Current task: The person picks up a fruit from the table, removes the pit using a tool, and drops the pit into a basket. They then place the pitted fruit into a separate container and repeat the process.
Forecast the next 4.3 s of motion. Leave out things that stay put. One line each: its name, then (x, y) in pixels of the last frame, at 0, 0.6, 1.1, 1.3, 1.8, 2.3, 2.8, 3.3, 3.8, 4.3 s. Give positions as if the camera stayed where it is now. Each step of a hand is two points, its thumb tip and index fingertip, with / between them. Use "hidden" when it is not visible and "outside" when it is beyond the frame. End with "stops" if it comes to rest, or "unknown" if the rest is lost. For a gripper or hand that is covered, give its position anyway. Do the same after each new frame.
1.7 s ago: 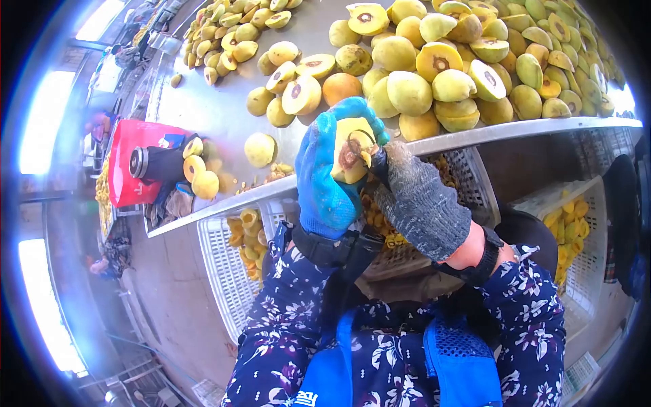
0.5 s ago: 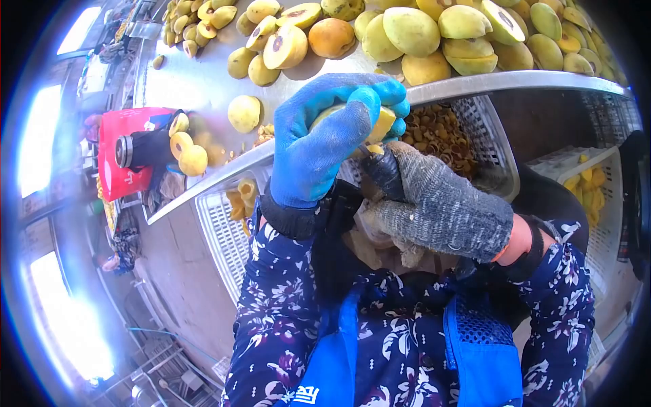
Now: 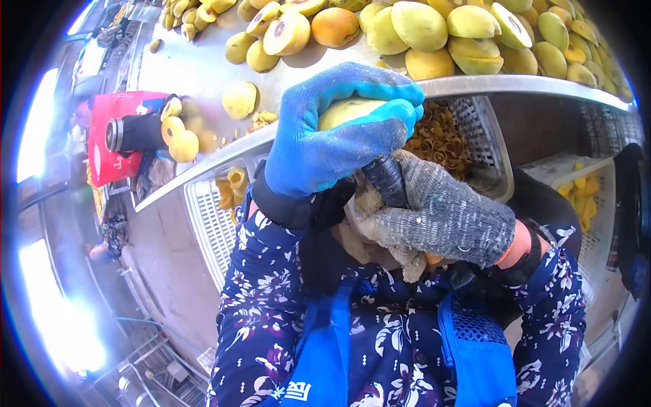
pitting tool with black handle: (384, 177) (401, 178) (408, 178) (395, 176) (374, 155) (388, 114) (378, 129) (381, 151) (373, 154) (389, 167)
yellow peach half: (353, 115) (363, 101) (194, 196) hidden hidden hidden hidden hidden hidden hidden
yellow peach half: (240, 100) (240, 100) (240, 100) (240, 100) (238, 95) (347, 100) (350, 117) (354, 129) (357, 127) (377, 122)
left hand: (398, 112)/(405, 85) (298, 40)/(392, 47) (186, 166)/(180, 154) (233, 103)/(220, 91) (217, 98)/(238, 61) (332, 59)/(365, 51) (315, 72)/(359, 65) (330, 88)/(358, 81) (331, 84)/(356, 80) (360, 87)/(393, 76)
right hand: (368, 228)/(369, 207) (374, 190)/(373, 150) (426, 180)/(420, 170) (416, 182)/(408, 168) (361, 195)/(367, 146) (379, 146)/(381, 106) (374, 152)/(377, 125) (370, 181)/(383, 147) (358, 186)/(368, 146) (375, 209)/(369, 174)

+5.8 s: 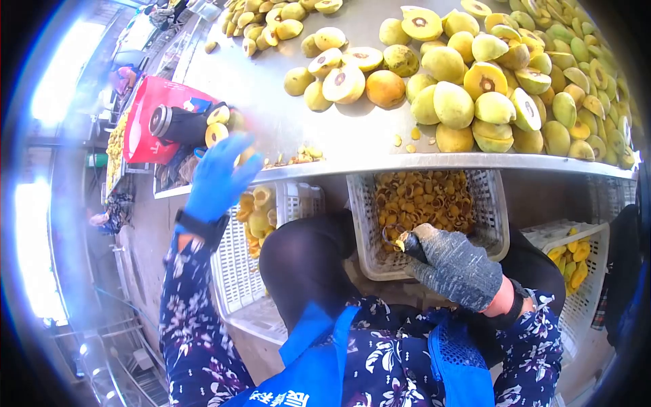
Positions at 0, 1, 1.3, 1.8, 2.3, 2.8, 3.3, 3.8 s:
pitting tool with black handle: (411, 245) (448, 153) (467, 146) (477, 145) (438, 163) (407, 175) (399, 194) (397, 220)
large yellow peach half: (344, 84) (400, 165) (418, 155) (432, 149) (393, 153) (376, 162) (370, 177) (381, 188)
left hand: (260, 165)/(253, 139) (417, 178)/(412, 139) (416, 166)/(409, 119) (427, 168)/(433, 149) (360, 121)/(398, 99) (353, 134)/(380, 115) (369, 158)/(382, 137) (373, 161)/(396, 148)
right hand: (410, 263)/(413, 244) (427, 173)/(429, 155) (443, 166)/(431, 146) (455, 158)/(441, 130) (408, 174)/(407, 155) (395, 197)/(402, 167) (391, 213)/(398, 188) (379, 244)/(389, 211)

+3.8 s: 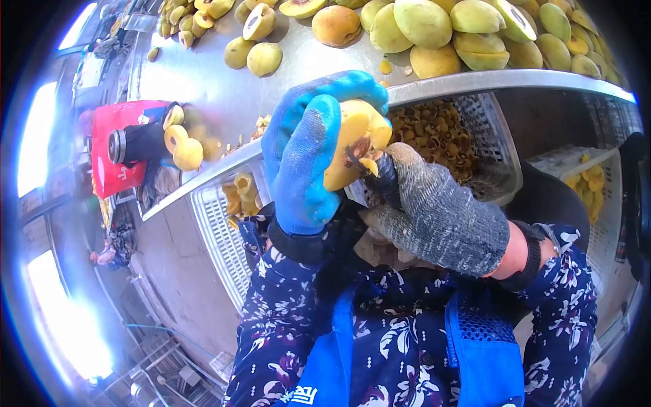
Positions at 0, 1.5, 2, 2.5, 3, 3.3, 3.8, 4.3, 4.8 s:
pitting tool with black handle: (382, 176) (383, 195) (388, 211) (389, 161) (421, 149) (422, 140) (424, 119) (381, 114) (378, 120)
large yellow peach half: (356, 140) (359, 130) (370, 130) (372, 113) (209, 216) hidden hidden hidden hidden
yellow-green peach half: (264, 59) (264, 59) (264, 59) (264, 59) (264, 59) (264, 59) (261, 58) (319, 91) (342, 99)
left hand: (318, 106)/(353, 82) (386, 134)/(390, 94) (366, 129)/(397, 91) (337, 87)/(365, 72) (199, 187)/(187, 174) (255, 66)/(235, 53) (271, 51)/(257, 44) (257, 55)/(333, 40) (303, 68)/(359, 54)
right hand: (365, 213)/(370, 168) (372, 251)/(369, 235) (385, 279)/(372, 253) (392, 176)/(390, 149) (448, 151)/(438, 142) (446, 128)/(437, 120) (429, 146)/(424, 120) (376, 148)/(380, 106) (374, 148)/(374, 112)

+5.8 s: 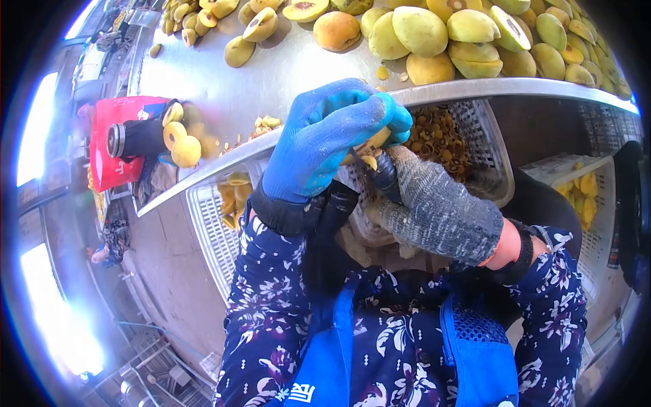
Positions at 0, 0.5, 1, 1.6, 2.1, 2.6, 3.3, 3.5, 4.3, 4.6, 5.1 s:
pitting tool with black handle: (381, 173) (382, 199) (383, 179) (403, 175) (382, 153) (394, 123) (388, 133) (385, 140) (397, 168) (395, 169) (395, 190)
yellow-green peach half: (371, 140) (376, 159) (333, 117) hidden hidden hidden hidden hidden hidden hidden hidden
yellow-green peach half: (239, 52) (239, 52) (239, 52) (239, 52) (237, 58) (353, 102) (368, 108) (367, 113) (366, 117) (376, 119) (374, 143)
left hand: (377, 98)/(393, 108) (370, 124)/(402, 135) (289, 63)/(363, 69) (228, 52)/(205, 42) (209, 50)/(236, 38) (313, 69)/(361, 53) (321, 65)/(366, 48) (323, 73)/(366, 59) (381, 103)/(386, 76) (382, 103)/(393, 80) (403, 123)/(417, 126)
right hand: (369, 209)/(369, 161) (383, 254)/(375, 245) (389, 197)/(388, 177) (430, 177)/(418, 158) (367, 181)/(372, 148) (383, 156)/(383, 113) (375, 161)/(385, 125) (371, 167)/(383, 132) (378, 214)/(364, 171) (380, 203)/(378, 152) (380, 232)/(374, 207)

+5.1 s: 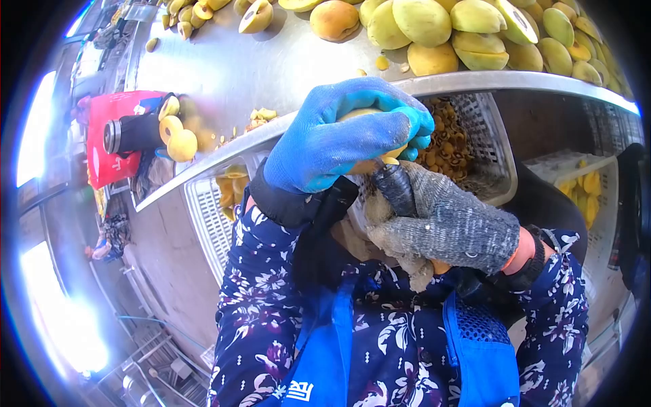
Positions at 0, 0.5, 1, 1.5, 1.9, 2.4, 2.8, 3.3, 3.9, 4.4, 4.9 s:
pitting tool with black handle: (394, 186) (391, 191) (424, 180) (400, 183) (416, 119) (382, 111) (380, 119) (384, 139) (382, 158) (385, 176) (380, 203)
yellow-green peach half: (371, 137) (364, 134) (218, 155) hidden hidden hidden hidden hidden hidden hidden hidden
orange peach half: (335, 20) (335, 20) (335, 20) (340, 17) (311, 29) (344, 86) (354, 90) (364, 101) (372, 111) (372, 124) (382, 159)
left hand: (402, 115)/(418, 119) (310, 95)/(434, 92) (219, 135)/(216, 114) (348, 30)/(337, 2) (286, 16)/outside (292, 48)/(339, 32) (305, 48)/(340, 33) (330, 59)/(356, 46) (363, 72)/(382, 66) (384, 103)/(405, 105) (383, 131)/(408, 127)
right hand: (377, 230)/(372, 203) (383, 261)/(363, 245) (438, 184)/(434, 177) (421, 182)/(419, 178) (393, 164)/(403, 110) (376, 139)/(386, 107) (371, 142)/(382, 114) (364, 165)/(380, 131) (363, 198)/(365, 150) (369, 218)/(369, 168) (367, 255)/(367, 237)

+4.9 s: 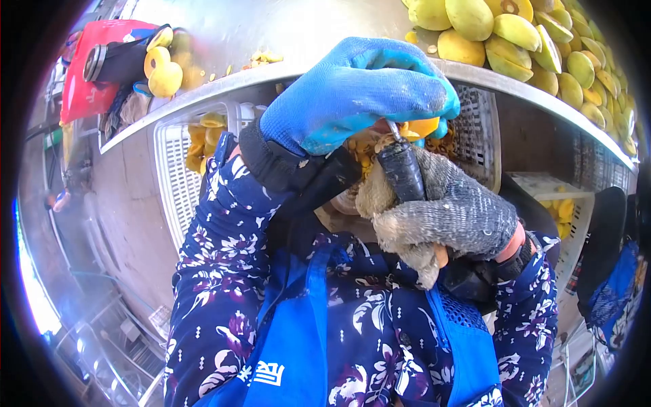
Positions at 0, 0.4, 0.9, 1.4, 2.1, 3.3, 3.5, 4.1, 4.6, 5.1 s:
pitting tool with black handle: (401, 168) (415, 155) (419, 132) (421, 91) (411, 140) (468, 45) (507, 50) (496, 49) (435, 76) (420, 71)
orange peach half: (412, 124) (420, 104) (424, 75) (320, 76) hidden hidden hidden hidden hidden hidden
yellow peach half: outside outside outside outside outside (426, 34) (413, 21) (460, 48) (396, 22) (418, 33)
left hand: (439, 92)/(446, 100) (436, 41)/(461, 69) (418, 11)/(452, 38) (356, 55)/(360, 55) outside (430, 2)/outside outside (433, 20)/(443, 13) outside outside
right hand: (383, 221)/(374, 204) (426, 220)/(386, 207) (401, 154)/(401, 118) (437, 128)/(426, 98) (431, 153)/(425, 131) (421, 60)/(451, 34) (453, 47)/(487, 27) (477, 63)/(490, 15) (412, 91)/(430, 55) (403, 91)/(420, 66)

